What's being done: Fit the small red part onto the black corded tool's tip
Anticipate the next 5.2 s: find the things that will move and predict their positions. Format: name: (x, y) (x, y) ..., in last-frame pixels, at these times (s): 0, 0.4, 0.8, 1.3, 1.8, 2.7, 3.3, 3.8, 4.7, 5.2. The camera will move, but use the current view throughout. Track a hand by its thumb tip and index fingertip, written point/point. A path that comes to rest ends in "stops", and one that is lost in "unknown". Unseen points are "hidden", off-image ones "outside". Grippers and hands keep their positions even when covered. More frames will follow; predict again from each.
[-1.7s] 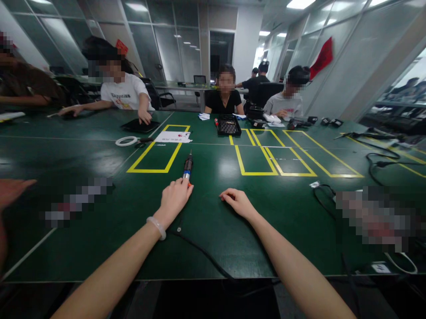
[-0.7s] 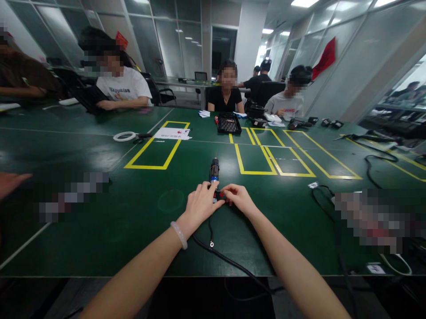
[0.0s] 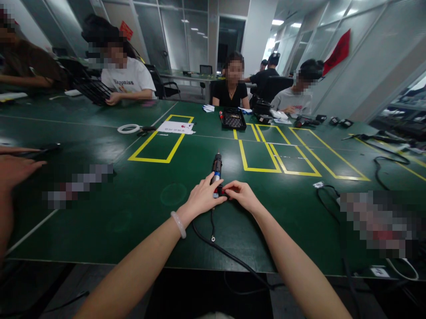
black corded electric screwdriver with blue label: (217, 176) (217, 177) (217, 177) (208, 171) (158, 159) (149, 158) (193, 172) (215, 178) stops
left hand: (225, 199)/(223, 180) (224, 198)/(223, 182) (224, 196)/(223, 184) (212, 188)/(213, 177) (165, 168)/(163, 160) (159, 167)/(152, 165) (203, 186)/(199, 182) (222, 196)/(223, 188) (222, 192)/(222, 192) (223, 198)/(223, 183)

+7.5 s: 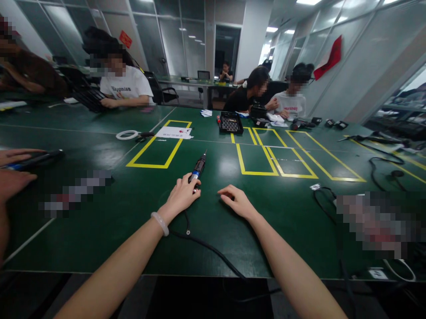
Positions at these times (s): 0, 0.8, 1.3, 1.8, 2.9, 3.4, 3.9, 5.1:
black corded electric screwdriver with blue label: (195, 175) (143, 167) (146, 165) (145, 167) (218, 183) stops
left hand: (199, 191)/(199, 184) (151, 175)/(145, 170) (155, 178)/(149, 175) (151, 174)/(145, 175) (221, 198)/(219, 191) (225, 209)/(223, 186) (221, 206)/(223, 189) (224, 200)/(224, 190)
right hand: (222, 196)/(218, 194) (221, 196)/(217, 195) (221, 196)/(217, 196) (221, 196)/(217, 196) (221, 198)/(222, 196) (226, 189)/(228, 193) (224, 199)/(225, 197) (224, 194)/(224, 199)

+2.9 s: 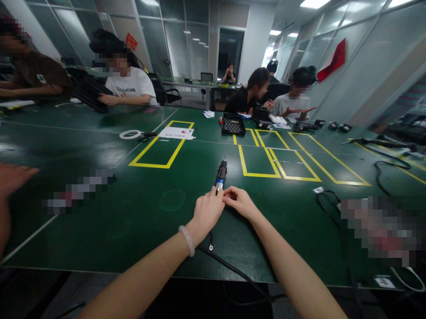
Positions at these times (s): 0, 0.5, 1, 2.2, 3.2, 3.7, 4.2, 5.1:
black corded electric screwdriver with blue label: (220, 183) (219, 184) (218, 183) (218, 183) (158, 166) (152, 166) (156, 167) (207, 183)
small red part: hidden (227, 193) (225, 197) hidden hidden hidden (160, 180) (215, 198)
left hand: (222, 200)/(221, 192) (226, 210)/(224, 187) (222, 207)/(224, 190) (225, 201)/(225, 191) (165, 179)/(164, 172) (158, 177)/(153, 174) (163, 182)/(158, 176) (215, 198)/(212, 192)
right hand: (222, 199)/(223, 197) (227, 190)/(229, 194) (225, 200)/(227, 198) stops

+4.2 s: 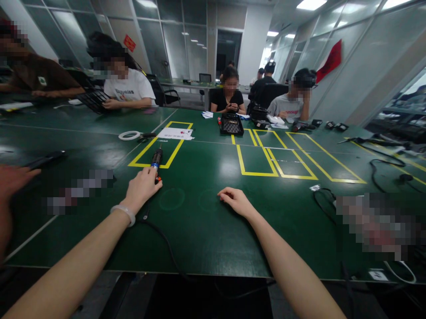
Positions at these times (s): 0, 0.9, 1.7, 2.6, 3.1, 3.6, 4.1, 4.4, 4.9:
black corded electric screwdriver with blue label: (155, 167) (206, 181) (210, 180) (210, 181) (209, 181) (207, 180) (180, 176) (150, 167) (142, 166)
small red part: (160, 179) (213, 196) (222, 194) (217, 195) (214, 196) (214, 195) hidden hidden hidden
left hand: (162, 181)/(157, 175) (213, 196)/(210, 191) (221, 199)/(220, 194) (218, 203)/(213, 183) (217, 204)/(216, 187) (212, 200)/(212, 190) (181, 192)/(182, 184) (152, 180)/(153, 173) (145, 176)/(138, 176)

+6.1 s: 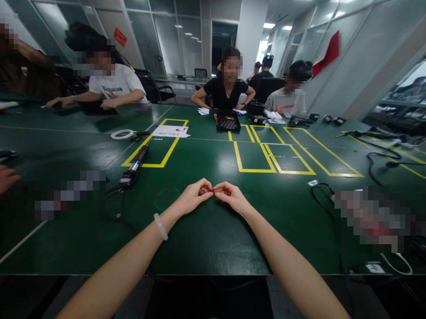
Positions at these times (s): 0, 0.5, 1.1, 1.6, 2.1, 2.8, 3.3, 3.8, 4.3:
black corded electric screwdriver with blue label: (134, 166) (134, 166) (140, 166) (193, 178) (207, 181) (204, 180) (200, 179) (158, 172) (134, 166)
left hand: (214, 193)/(213, 192) (182, 175)/(179, 166) (147, 183)/(139, 173) (199, 197)/(192, 179) (211, 201)/(206, 180) (212, 196)/(211, 183) (201, 196)/(204, 182) (160, 186)/(162, 174) (137, 180)/(133, 170)

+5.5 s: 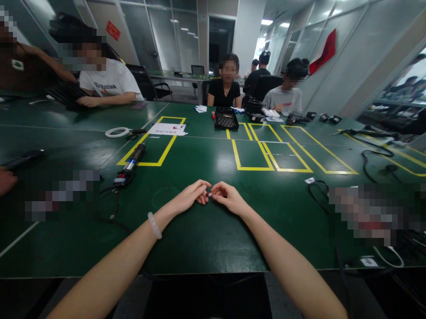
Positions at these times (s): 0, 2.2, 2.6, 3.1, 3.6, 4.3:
black corded electric screwdriver with blue label: (129, 165) (138, 165) (181, 174) (208, 178) (208, 178) (198, 176)
left hand: (208, 187)/(212, 188) (147, 184)/(140, 171) (188, 194)/(181, 176) (212, 199)/(208, 178) (214, 197)/(208, 178) (199, 192)/(196, 176)
right hand: (212, 197)/(212, 193) (214, 195)/(212, 191) (214, 196)/(213, 190) (215, 194)/(217, 193) (214, 193)/(212, 196) (219, 190)/(215, 191)

